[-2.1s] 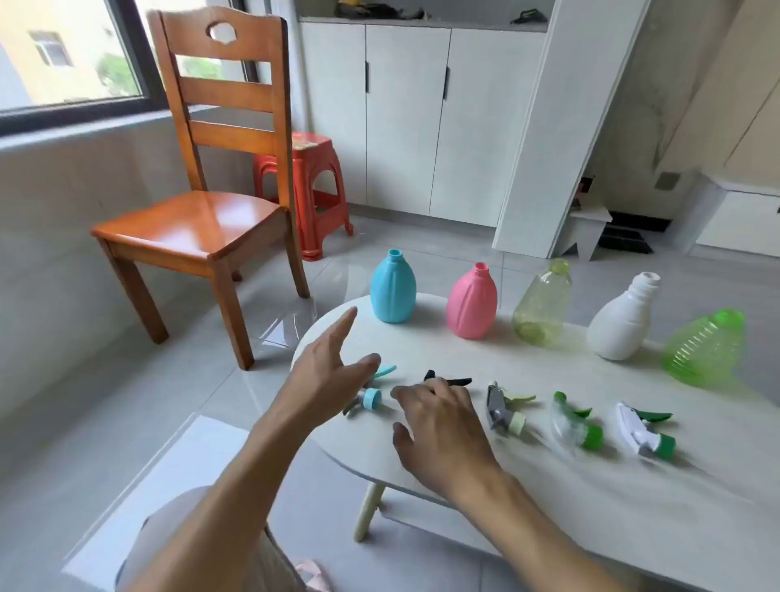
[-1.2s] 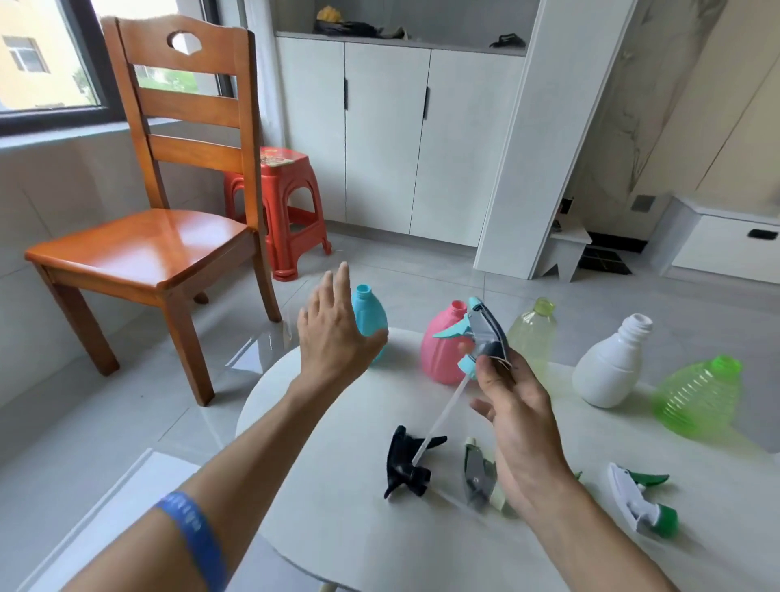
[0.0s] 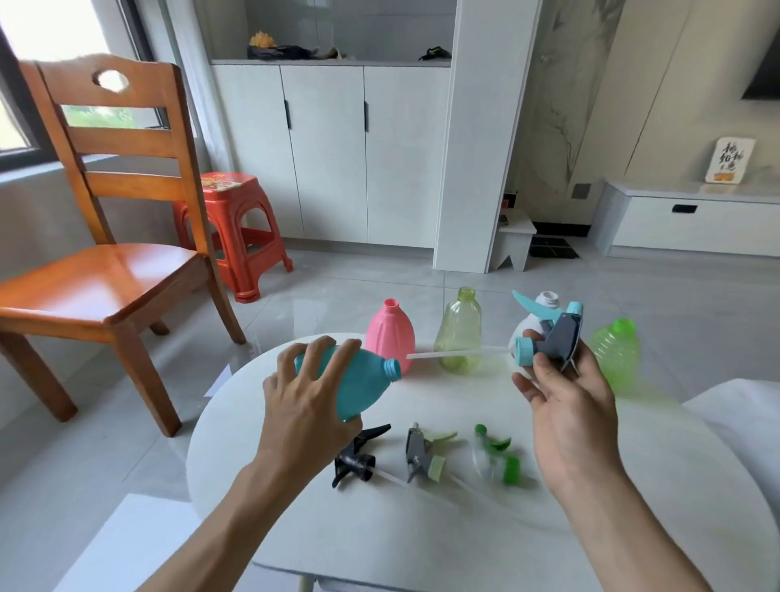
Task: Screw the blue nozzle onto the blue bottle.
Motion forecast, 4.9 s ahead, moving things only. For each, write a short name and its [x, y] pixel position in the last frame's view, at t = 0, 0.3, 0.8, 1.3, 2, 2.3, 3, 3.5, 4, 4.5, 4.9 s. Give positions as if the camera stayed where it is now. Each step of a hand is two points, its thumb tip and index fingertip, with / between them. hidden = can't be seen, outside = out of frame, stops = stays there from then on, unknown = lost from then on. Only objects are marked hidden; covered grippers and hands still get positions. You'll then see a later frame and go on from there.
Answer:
blue bottle: [353, 380] [374, 386] [403, 396] [404, 400] [400, 402] [401, 410] [401, 413] [412, 415] [407, 410] [421, 411] [423, 405]
blue and gray spray nozzle: [555, 338] [523, 354] [484, 379] [475, 383] [478, 422] [474, 410] [464, 406] [468, 379] [466, 368] [468, 359] [469, 351]
left hand: [351, 420]/[355, 348] [370, 429]/[372, 354] [393, 440]/[405, 363] [392, 442]/[405, 365] [384, 439]/[403, 365] [403, 447]/[412, 372] [409, 450]/[412, 372] [422, 462]/[418, 376] [417, 451]/[411, 374] [441, 455]/[425, 372] [443, 449]/[422, 373]
right hand: [533, 359]/[543, 325] [503, 383]/[514, 344] [461, 409]/[463, 375] [444, 400]/[479, 337] [484, 373]/[460, 376] [469, 406]/[456, 372] [459, 415]/[465, 413] [466, 389]/[465, 390] [451, 393]/[444, 385] [446, 381]/[438, 373] [441, 369]/[440, 369]

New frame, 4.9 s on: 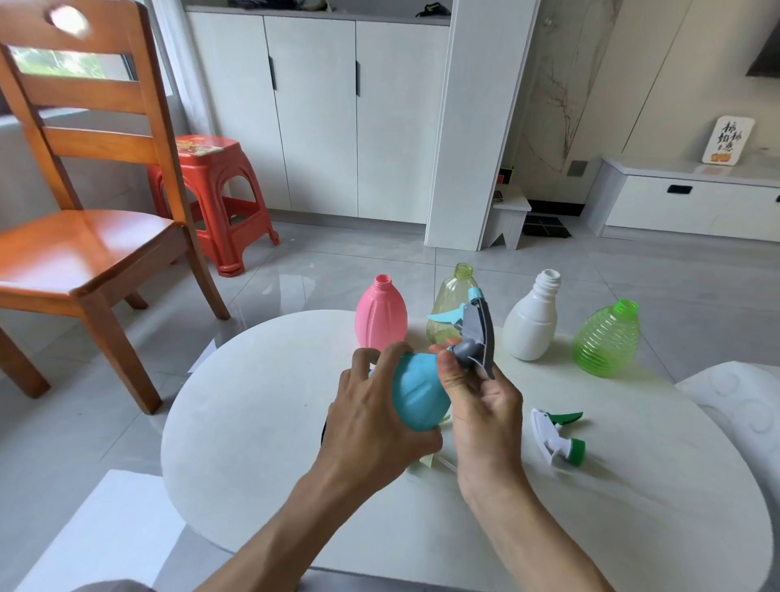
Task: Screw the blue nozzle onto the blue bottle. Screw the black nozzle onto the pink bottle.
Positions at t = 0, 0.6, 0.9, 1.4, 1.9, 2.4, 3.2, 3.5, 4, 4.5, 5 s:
blue bottle: [418, 391] [307, 321] [310, 311] stops
blue and gray spray nozzle: [472, 333] [307, 260] [300, 254] [299, 247] stops
pink bottle: [380, 315] [380, 315] [380, 315] [380, 315] [380, 315] [393, 312] [369, 340] [368, 339] [405, 352] [412, 359] [420, 366]
black spray nozzle: hidden [343, 430] [343, 430] [337, 433] [436, 333] [523, 326] [572, 284] [557, 296] [484, 326] [486, 333] [489, 327]
left hand: [439, 438]/[418, 356] [333, 333]/[302, 292] [331, 321]/[307, 287] [292, 369]/[256, 340] [344, 360]/[327, 308] [419, 318]/[375, 275] [366, 379]/[366, 305] [371, 380]/[362, 307] [402, 398]/[403, 315] [403, 402]/[412, 322] [425, 415]/[417, 327]
right hand: [439, 353]/[437, 352] [381, 430]/[383, 400] [378, 418]/[375, 393] [344, 456]/[337, 439] [436, 354]/[448, 321] [513, 345]/[524, 312] [547, 316]/[566, 282] [531, 329]/[552, 293] [458, 364]/[474, 312] [464, 368]/[476, 314] [453, 355]/[486, 315]

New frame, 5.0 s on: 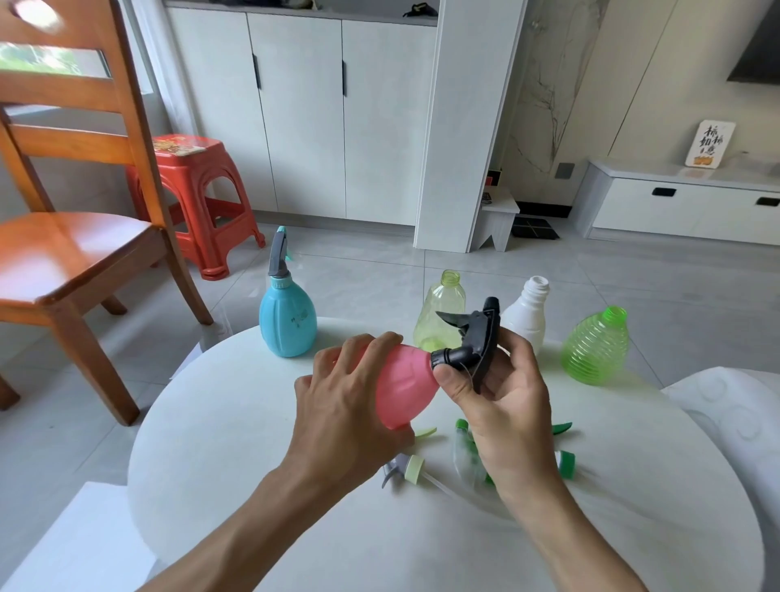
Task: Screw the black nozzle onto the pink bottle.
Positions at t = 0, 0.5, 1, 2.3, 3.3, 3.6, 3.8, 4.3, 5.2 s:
pink bottle: [401, 383] [389, 378] [382, 369] [413, 407] [420, 424] [422, 415] [423, 411] [422, 392] [373, 323]
black spray nozzle: [474, 342] [459, 372] [463, 373] [465, 333] [466, 334] [470, 327] [470, 323] [469, 318] [373, 264]
left hand: [408, 432]/[400, 340] [382, 418]/[395, 338] [380, 408]/[392, 330] [433, 458]/[425, 363] [443, 473]/[443, 378] [446, 461]/[441, 369] [448, 454]/[440, 365] [448, 448]/[421, 355] [387, 349]/[359, 299]
right hand: [437, 371]/[471, 327] [445, 392]/[452, 364] [486, 396]/[446, 350] [457, 366]/[436, 351] [462, 362]/[436, 360] [458, 355]/[440, 352] [455, 354]/[436, 349] [444, 339]/[433, 331] [440, 380]/[441, 359]

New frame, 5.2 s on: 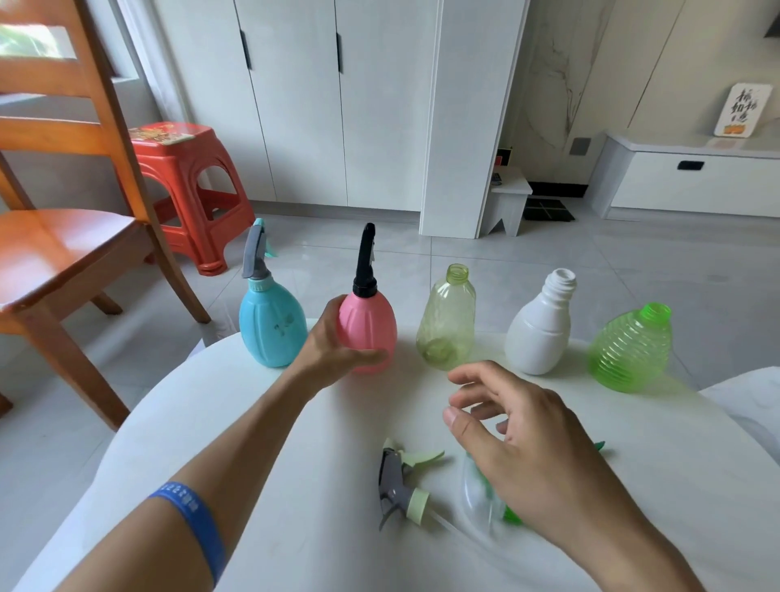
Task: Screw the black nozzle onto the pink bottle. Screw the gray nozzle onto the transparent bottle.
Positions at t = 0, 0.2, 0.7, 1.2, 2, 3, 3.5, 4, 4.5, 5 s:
transparent yellowish bottle: [447, 319] [447, 319] [447, 319] [458, 325] [330, 393] [329, 422] [331, 421] [375, 440] [382, 451] [394, 473]
gray and pale green spray nozzle: [399, 485] [399, 485] [399, 485] [399, 485] [443, 396] [668, 350] [628, 357] [485, 399] [469, 398] [464, 389]
left hand: [386, 358]/[354, 299] [378, 397]/[340, 327] [471, 365]/[427, 293] [483, 329]/[442, 296] [344, 430]/[323, 362] [359, 461]/[347, 363] [368, 459]/[352, 353] [405, 485]/[380, 360] [407, 496]/[382, 366] [426, 525]/[407, 392]
right hand: [446, 409]/[447, 381] [459, 413]/[459, 386] [530, 402]/[529, 390] [538, 399]/[538, 390] [445, 425]/[455, 381] [633, 364]/[652, 341] [591, 381]/[607, 344] [449, 440]/[452, 386] [445, 442]/[444, 374] [450, 443]/[474, 341]

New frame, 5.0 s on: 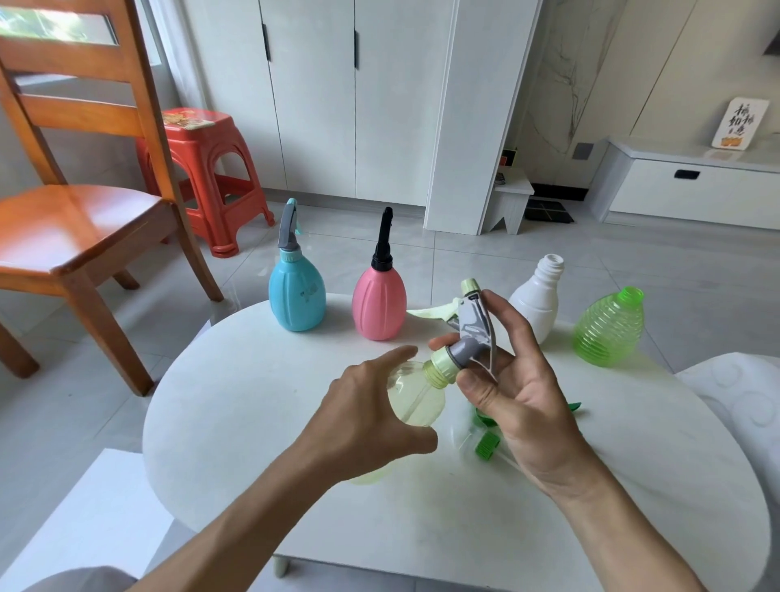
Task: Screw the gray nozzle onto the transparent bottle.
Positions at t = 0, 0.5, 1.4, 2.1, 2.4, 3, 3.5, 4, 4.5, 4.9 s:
transparent yellowish bottle: [406, 403] [375, 399] [352, 401] [353, 388] [363, 394] [396, 465] [428, 425] [418, 474] [439, 434] [434, 466]
gray and pale green spray nozzle: [467, 330] [471, 358] [444, 406] [465, 408] [478, 441] [458, 377] [485, 326] [490, 343] [488, 330] [486, 338]
left hand: [432, 436]/[419, 341] [405, 429]/[400, 335] [386, 438]/[396, 348] [382, 432]/[399, 343] [388, 435]/[410, 347] [430, 478]/[439, 427] [475, 457]/[455, 357] [452, 494]/[472, 432] [476, 453]/[465, 404] [470, 476]/[465, 435]
right hand: [454, 370]/[476, 296] [448, 398]/[437, 355] [438, 401]/[437, 394] [429, 420]/[438, 377] [439, 393]/[446, 392] [443, 403]/[422, 377] [461, 363]/[451, 352] [482, 375]/[451, 375] [457, 364]/[448, 359] [472, 362]/[440, 350]

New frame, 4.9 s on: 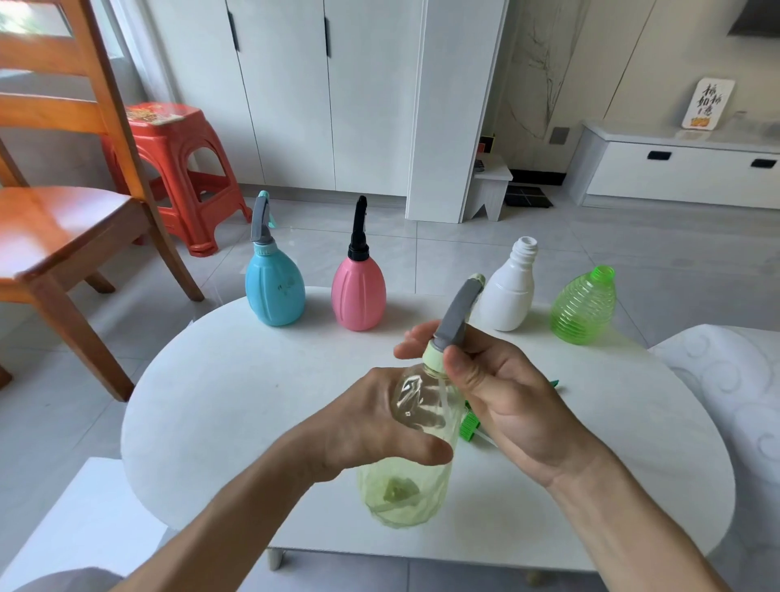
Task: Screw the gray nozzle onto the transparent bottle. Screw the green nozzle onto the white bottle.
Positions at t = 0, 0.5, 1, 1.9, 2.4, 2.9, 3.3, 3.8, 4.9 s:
transparent yellowish bottle: [411, 448] [416, 431] [426, 360] [432, 290] [433, 293] [435, 291] [436, 291] [442, 288] [442, 288]
gray and pale green spray nozzle: [455, 320] [457, 317] [452, 266] [450, 222] [444, 224] [446, 223] [452, 221] stops
white bottle: [507, 287] [507, 287] [507, 287] [507, 287] [507, 287] [507, 287] [507, 287] [507, 287] [440, 364]
left hand: [447, 455]/[443, 417] [444, 436]/[441, 408] [456, 394]/[396, 301] [406, 365]/[371, 287] [410, 369]/[386, 292] [423, 368]/[399, 293] [415, 363]/[390, 291] [410, 355]/[382, 284] [440, 422]/[438, 318]
right hand: [443, 344]/[413, 334] [436, 348]/[420, 341] [425, 302]/[440, 280] [429, 254]/[450, 236] [431, 260]/[470, 235] [421, 280]/[442, 242] [420, 275]/[450, 254] [483, 268]/[510, 268] [468, 324]/[472, 312]

